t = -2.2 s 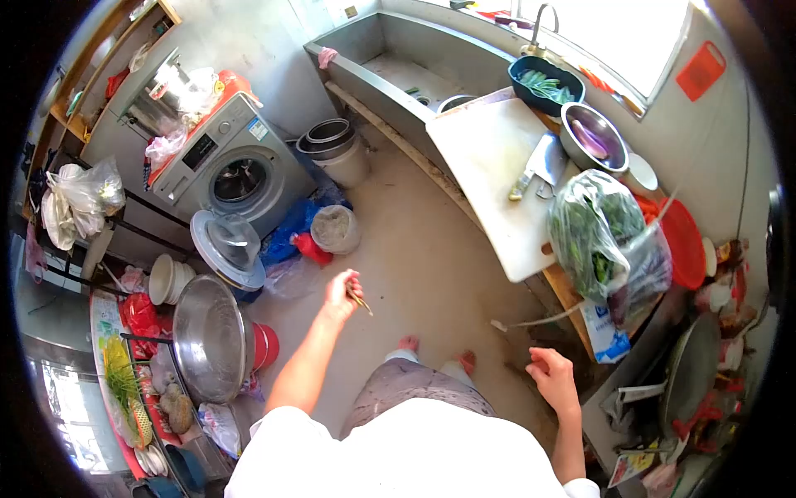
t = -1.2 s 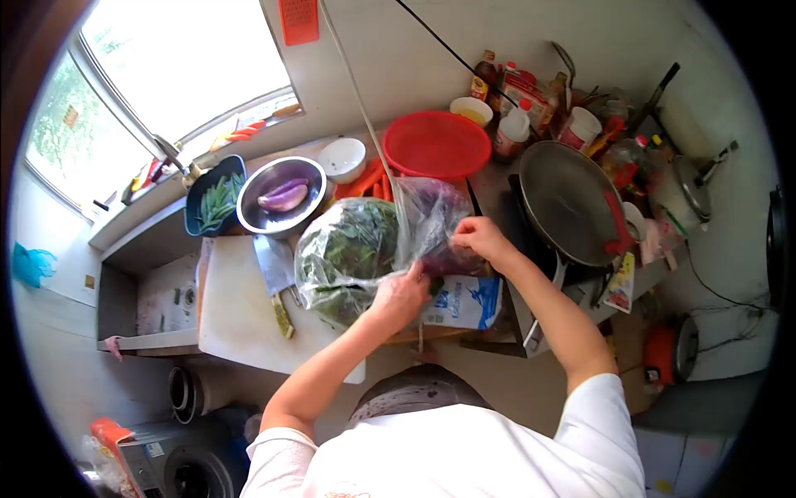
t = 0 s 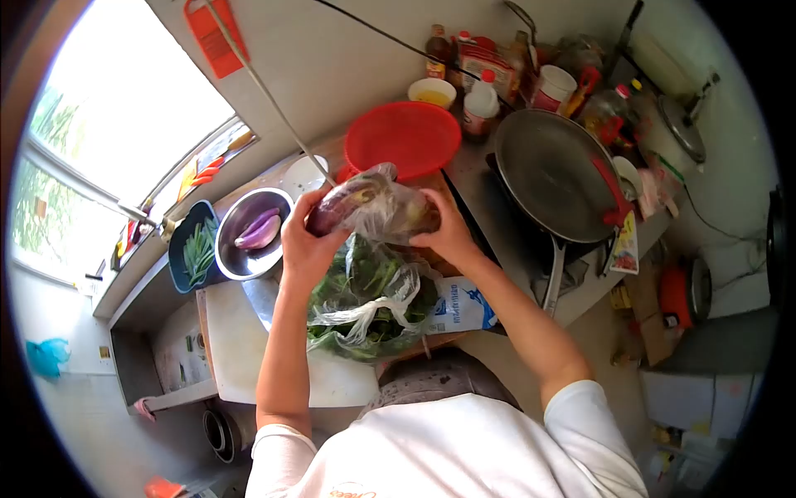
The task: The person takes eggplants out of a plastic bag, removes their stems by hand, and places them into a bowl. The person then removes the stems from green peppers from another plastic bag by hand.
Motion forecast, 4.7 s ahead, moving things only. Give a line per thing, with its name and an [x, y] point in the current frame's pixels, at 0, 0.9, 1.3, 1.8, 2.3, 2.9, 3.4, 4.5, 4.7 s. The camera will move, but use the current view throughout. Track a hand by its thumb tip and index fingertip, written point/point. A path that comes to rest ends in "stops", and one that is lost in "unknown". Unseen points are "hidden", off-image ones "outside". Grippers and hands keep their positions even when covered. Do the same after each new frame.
clear plastic bag of eggplants: [373, 209] [298, 295] [188, 344] [211, 357] [222, 356] [214, 362] [219, 362] [204, 351] [204, 351]
light purple eggplant: hidden hidden hidden [193, 329] [207, 323] [202, 327] [209, 334] [189, 318] [186, 323]
long dark purple eggplant: hidden hidden hidden [221, 321] [229, 318] [238, 325] [246, 332] stops
left hand: [348, 227]/[331, 195] [217, 300]/[213, 306] [164, 360]/[154, 358] [211, 395]/[208, 386] [211, 340]/[210, 339] [211, 342]/[202, 331] [202, 346]/[209, 331] [199, 334]/[211, 344] [204, 338]/[213, 348]
right hand: [415, 236]/[421, 189] [341, 278]/[364, 237] [226, 344]/[224, 331] [239, 343]/[234, 342] [219, 331]/[218, 323] [204, 312]/[207, 312] [217, 317]/[212, 310] [185, 324]/[185, 306] [187, 324]/[188, 308]

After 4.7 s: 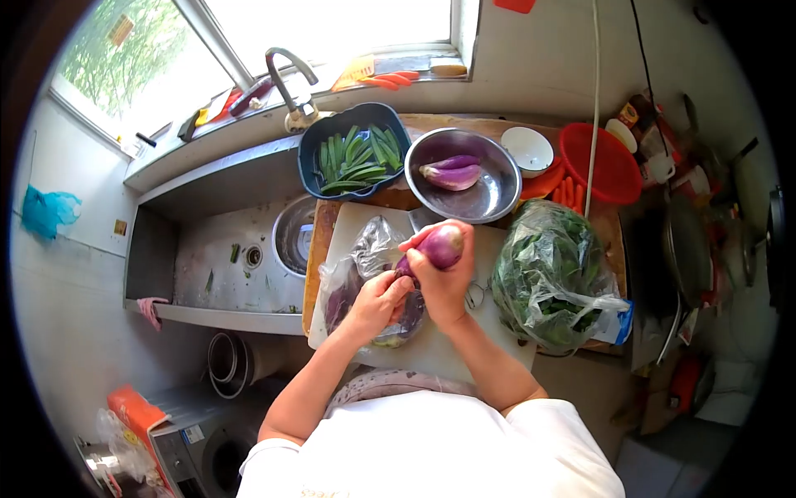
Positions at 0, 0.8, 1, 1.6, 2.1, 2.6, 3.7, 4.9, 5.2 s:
light purple eggplant: [434, 250] [469, 179] [489, 181] stops
long dark purple eggplant: [416, 279] [416, 279] [416, 282] [431, 252] [441, 255] [446, 248] [467, 166] [477, 178] [477, 178]
bunch of eggplant stems: hidden [370, 276] [398, 270] [380, 299] [380, 287] [396, 293] [363, 276] hidden hidden
left hand: [407, 275]/[409, 292] [375, 283]/[380, 276] [401, 302]/[400, 286] [391, 302]/[383, 295] [405, 290]/[405, 285] [422, 292]/[416, 298] [372, 279]/[379, 281] [393, 289]/[372, 289] [412, 285]/[383, 272]
right hand: [414, 250]/[438, 229] [466, 179]/[480, 163] [412, 266]/[430, 254] [450, 249]/[455, 222] [459, 254]/[473, 215] [421, 245]/[447, 218] [450, 180]/[480, 156] [403, 275]/[403, 265] [414, 270]/[409, 243]

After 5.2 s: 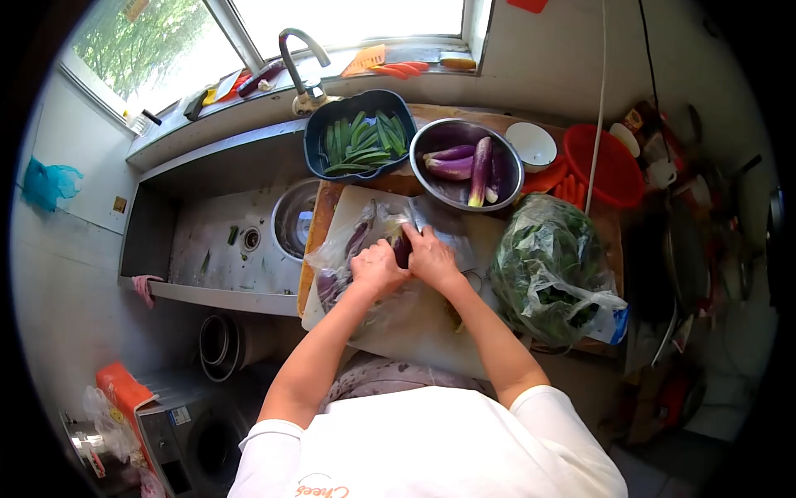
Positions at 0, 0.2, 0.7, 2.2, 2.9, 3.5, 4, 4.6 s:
clear plastic bag of eggplants: [364, 255] [367, 262] [374, 278] [367, 260] stops
large eggplant with yellow scars: [400, 245] [400, 249] [398, 253] [369, 247] [395, 220] [435, 212] [425, 235] [399, 236]
bunch of eggplant stems: hidden hidden hidden [309, 224] [329, 280] [355, 282] hidden hidden
left hand: [411, 269]/[383, 254] [401, 272]/[384, 257] [392, 233]/[385, 230] [340, 208]/[337, 216] [331, 235]/[337, 243] [375, 252]/[380, 258] [407, 301]/[402, 291] [389, 313]/[389, 301]
right hand: [414, 254]/[409, 227] [415, 243]/[409, 221] [408, 245]/[399, 235] [382, 279]/[374, 219] [407, 222]/[434, 170] [436, 199]/[466, 148] [397, 227]/[448, 171] [368, 214]/[386, 182]

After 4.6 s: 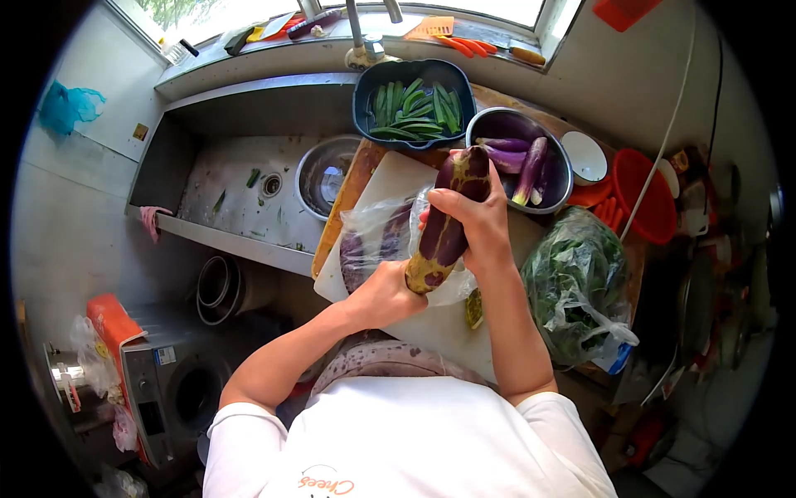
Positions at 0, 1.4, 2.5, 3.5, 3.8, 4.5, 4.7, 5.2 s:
clear plastic bag of eggplants: [386, 247] [386, 247] [386, 247] [404, 251] [396, 246] [424, 292] [427, 271] [427, 271]
plastic bag of green peppers: [575, 286] [575, 286] [575, 286] [575, 286] [575, 286] [581, 292] [587, 294] [619, 324]
large eggplant with yellow scars: [448, 220] [436, 209] [530, 170] [502, 153] stops
left hand: [421, 300]/[423, 288] [443, 296]/[438, 290] [243, 270]/[263, 253] [330, 306]/[306, 262] [427, 270]/[448, 248] [472, 327]/[539, 312] [580, 332]/[613, 307] [648, 272]/[666, 255]
right hand: [432, 193]/[453, 162] [424, 214]/[426, 147] [521, 150]/[548, 124] [458, 239]/[464, 198] [445, 292]/[439, 282] [599, 354]/[608, 346] [592, 334]/[623, 318] [628, 400]/[633, 392]

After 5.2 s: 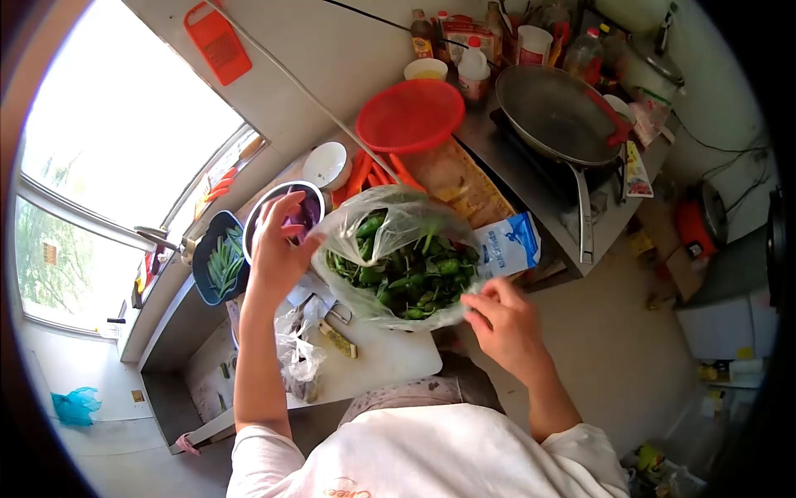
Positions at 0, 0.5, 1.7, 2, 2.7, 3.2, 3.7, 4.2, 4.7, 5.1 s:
plastic bag of green peppers: [398, 261] [392, 254] [382, 251] [382, 251] [410, 242] [379, 269] [392, 280] [377, 261] [389, 261] [369, 273]
withered reddish pepper scrap: hidden hidden [418, 256] [369, 264] [274, 457] hidden hidden hidden hidden hidden
left hand: [314, 227]/[304, 201] [348, 208]/[348, 186] [415, 270]/[419, 245] [360, 276]/[378, 276] [279, 466]/[272, 455] [284, 463]/[286, 459] [388, 315]/[373, 276] [334, 300]/[312, 249] [389, 322]/[398, 295] [325, 321]/[337, 307]
right hand: [478, 308]/[471, 298] [425, 318]/[406, 288] [444, 240]/[437, 239] [412, 262]/[404, 250] [446, 263]/[443, 250] [420, 312]/[407, 271] [402, 384]/[384, 375] [410, 277]/[398, 250] [413, 210]/[389, 180] [407, 245]/[374, 200]

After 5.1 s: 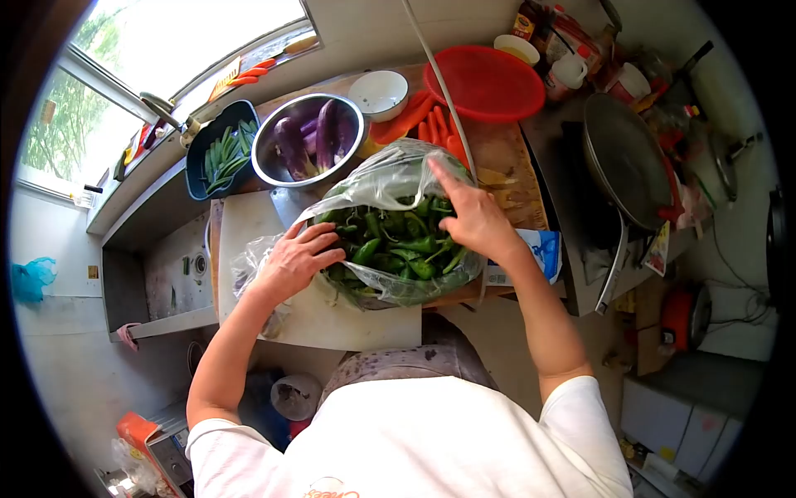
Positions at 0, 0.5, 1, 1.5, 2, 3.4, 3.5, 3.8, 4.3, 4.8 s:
plastic bag of green peppers: [392, 230] [389, 242] [399, 227] [399, 226] [395, 212] [395, 212] [395, 212] [395, 212] [396, 224] [382, 216]
green pepper: hidden hidden hidden hidden [351, 193] [359, 263] [342, 244] [281, 134] [295, 112] [295, 112]
curved green pepper: hidden hidden hidden hidden hidden hidden hidden hidden [411, 240] [386, 219]
left hand: [322, 264]/[341, 253] [415, 226]/[433, 199] [349, 250]/[368, 240] [403, 214]/[408, 206] [352, 194]/[358, 178] [368, 267]/[363, 251] [349, 248]/[345, 232] [288, 135]/[284, 129] [381, 219]/[385, 215] [377, 234]/[387, 232]
right hand: [447, 218]/[435, 155] [405, 164]/[397, 121] [434, 158]/[444, 130] [435, 161]/[429, 122] [415, 210]/[410, 194] [393, 281]/[384, 283] [389, 283]/[380, 285] [418, 210]/[429, 202] [419, 184]/[432, 181] [389, 227]/[402, 223]

